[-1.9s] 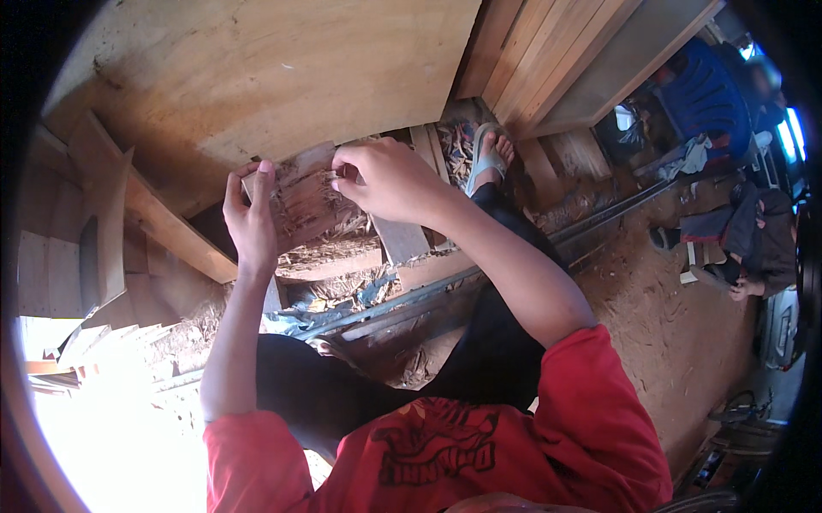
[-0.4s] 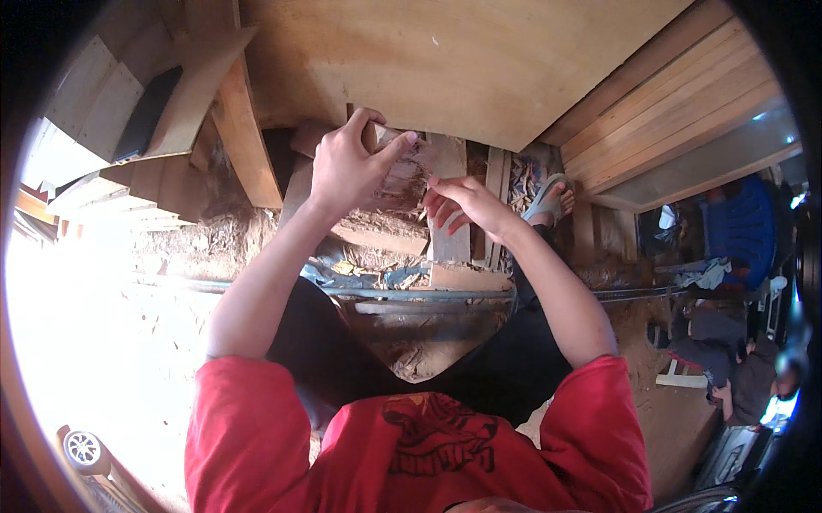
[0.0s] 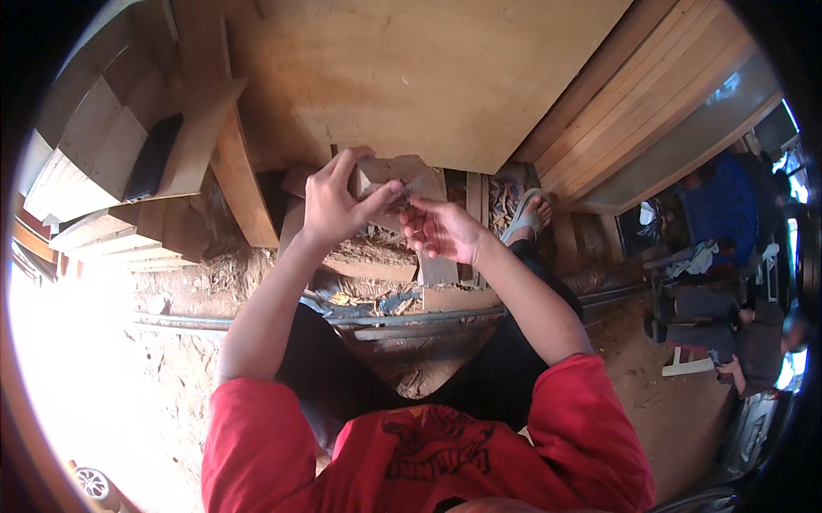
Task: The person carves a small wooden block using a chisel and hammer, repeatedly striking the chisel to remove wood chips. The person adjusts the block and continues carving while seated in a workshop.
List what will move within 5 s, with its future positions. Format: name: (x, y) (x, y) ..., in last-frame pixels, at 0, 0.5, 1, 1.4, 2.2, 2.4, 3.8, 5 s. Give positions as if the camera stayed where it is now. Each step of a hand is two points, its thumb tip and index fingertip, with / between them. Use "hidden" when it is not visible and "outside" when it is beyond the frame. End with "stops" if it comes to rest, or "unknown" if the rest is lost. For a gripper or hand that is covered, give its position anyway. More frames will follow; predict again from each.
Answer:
small carved wooden block: (396, 183) (401, 199) (414, 220) (417, 206) (386, 198) (392, 198) (408, 205) (390, 196)
left hand: (392, 183)/(367, 154) (402, 211)/(385, 173) (420, 242)/(411, 204) (431, 220)/(413, 189) (383, 167)/(356, 163) (390, 171)/(362, 163) (418, 198)/(391, 175) (363, 150)/(362, 165)
right hand: (416, 192)/(406, 222) (401, 217)/(402, 239) (400, 247)/(394, 254) (407, 224)/(400, 235) (419, 194)/(416, 203) (415, 197)/(415, 217) (407, 229)/(414, 234) (434, 191)/(434, 185)

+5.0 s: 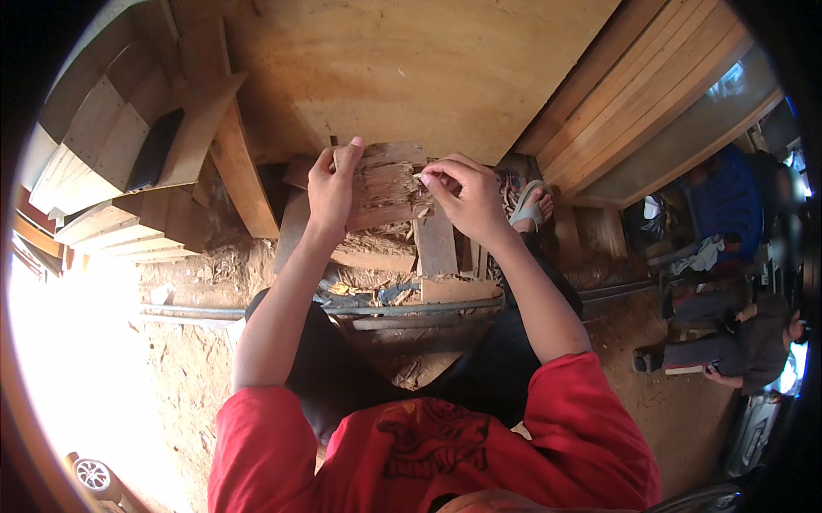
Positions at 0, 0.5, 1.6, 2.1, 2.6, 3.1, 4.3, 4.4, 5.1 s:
small carved wooden block: (384, 185) (385, 186) (386, 180) (388, 180) (393, 174) (399, 166) (397, 188) stops
small pale wood chip: (420, 176) (441, 234) stops
left hand: (356, 139)/(357, 155) (365, 141)/(350, 153) (364, 140)/(348, 149) (381, 151)/(353, 150) (389, 159)/(358, 148) (403, 171)/(370, 149) (362, 137)/(378, 150) (367, 139)/(384, 151) (380, 140)/(376, 153)
right hand: (426, 178)/(427, 173) (418, 185)/(425, 177) (418, 181)/(422, 177) (425, 188)/(423, 180) (421, 184)/(420, 198) (424, 178)/(421, 191) (435, 180)/(429, 163) (434, 183)/(431, 171) (431, 177)/(453, 184)

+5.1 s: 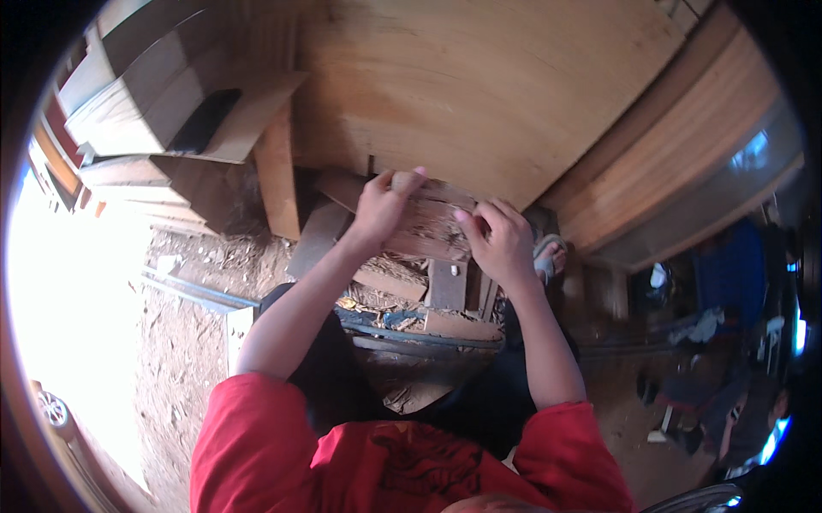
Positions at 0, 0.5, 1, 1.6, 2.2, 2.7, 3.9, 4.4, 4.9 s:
small carved wooden block: (430, 221) (436, 212) (429, 213) (418, 219) (417, 225) (419, 227) (464, 195) (491, 183) (503, 193)
left hand: (421, 169)/(413, 180) (438, 182)/(409, 173) (425, 170)/(406, 176) (408, 166)/(403, 180) (410, 168)/(419, 187) (415, 170)/(424, 188) (481, 176)/(494, 155) (466, 201)/(493, 201) (487, 221)/(496, 209)
right hand: (462, 213)/(480, 223) (456, 214)/(463, 237) (457, 211)/(461, 235) (470, 224)/(467, 209) (456, 233)/(459, 220) (453, 227)/(458, 219) (493, 180)/(471, 179) (519, 181)/(497, 182) (522, 185)/(506, 185)

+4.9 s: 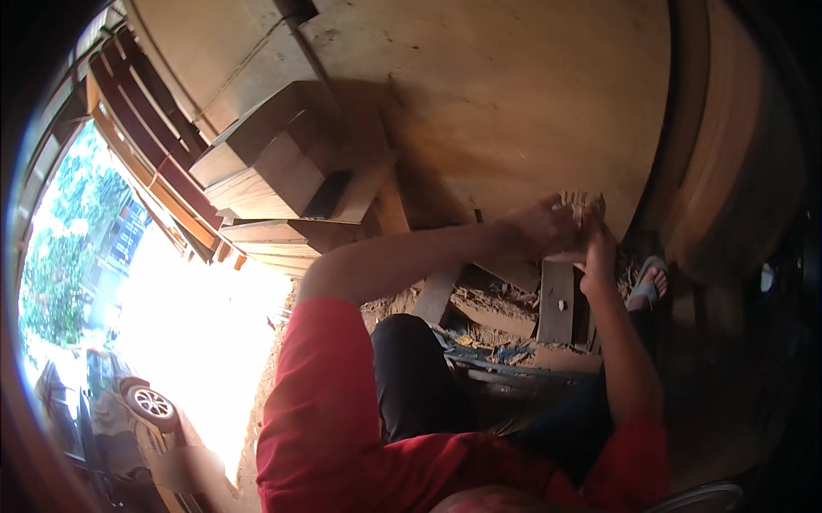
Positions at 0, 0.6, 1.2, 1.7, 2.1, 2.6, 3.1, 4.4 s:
small carved wooden block: (578, 221) (563, 234) (545, 210) (564, 203) (555, 192) (568, 200) (574, 186) (520, 219)
left hand: (560, 248)/(566, 235) (548, 254)/(553, 243) (533, 237)/(531, 235) (538, 222)/(539, 232) (535, 223)/(536, 230) (546, 236)/(549, 225) (549, 223)/(550, 218) (499, 195)/(511, 194)
right hand: (588, 209)/(582, 213) (578, 222)/(580, 222) (549, 208)/(558, 206) (555, 207)/(582, 202) (548, 207)/(579, 185) (565, 204)/(588, 197) (571, 193)/(593, 188) (551, 209)/(560, 203)

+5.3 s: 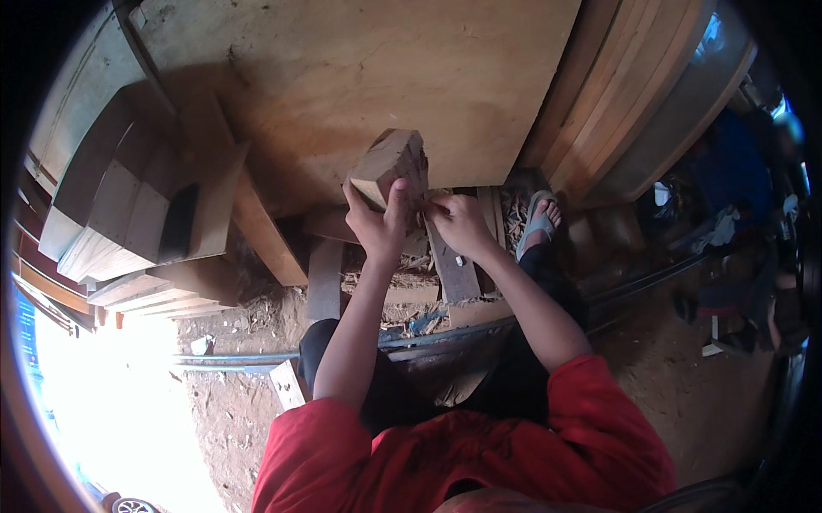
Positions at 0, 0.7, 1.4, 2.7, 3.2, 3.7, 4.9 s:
small carved wooden block: (392, 174) (342, 173) (317, 188) (331, 192) (348, 199) (405, 217) hidden
left hand: (403, 180)/(360, 167) (318, 167)/(307, 166) (287, 185)/(285, 183) (292, 198)/(299, 188) (310, 214)/(308, 190) (357, 186)/(366, 181) unknown
right hand: (427, 204)/(429, 216) (452, 258)/(457, 249) (458, 250)/(456, 248) (384, 206)/(381, 224) (390, 216)/(389, 231) (416, 177)/(415, 159) unknown

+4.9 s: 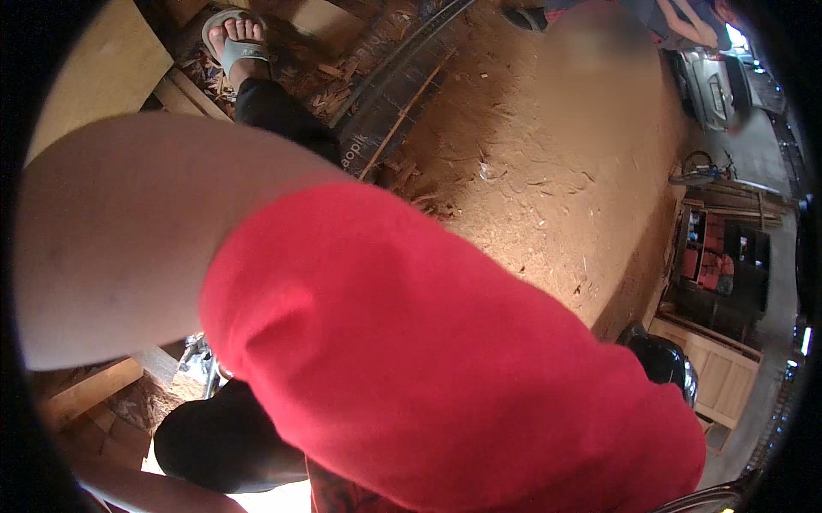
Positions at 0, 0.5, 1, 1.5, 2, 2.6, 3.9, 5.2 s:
small carved wooden block: hidden hidden hidden (55, 252) (35, 211) hidden hidden (195, 211)

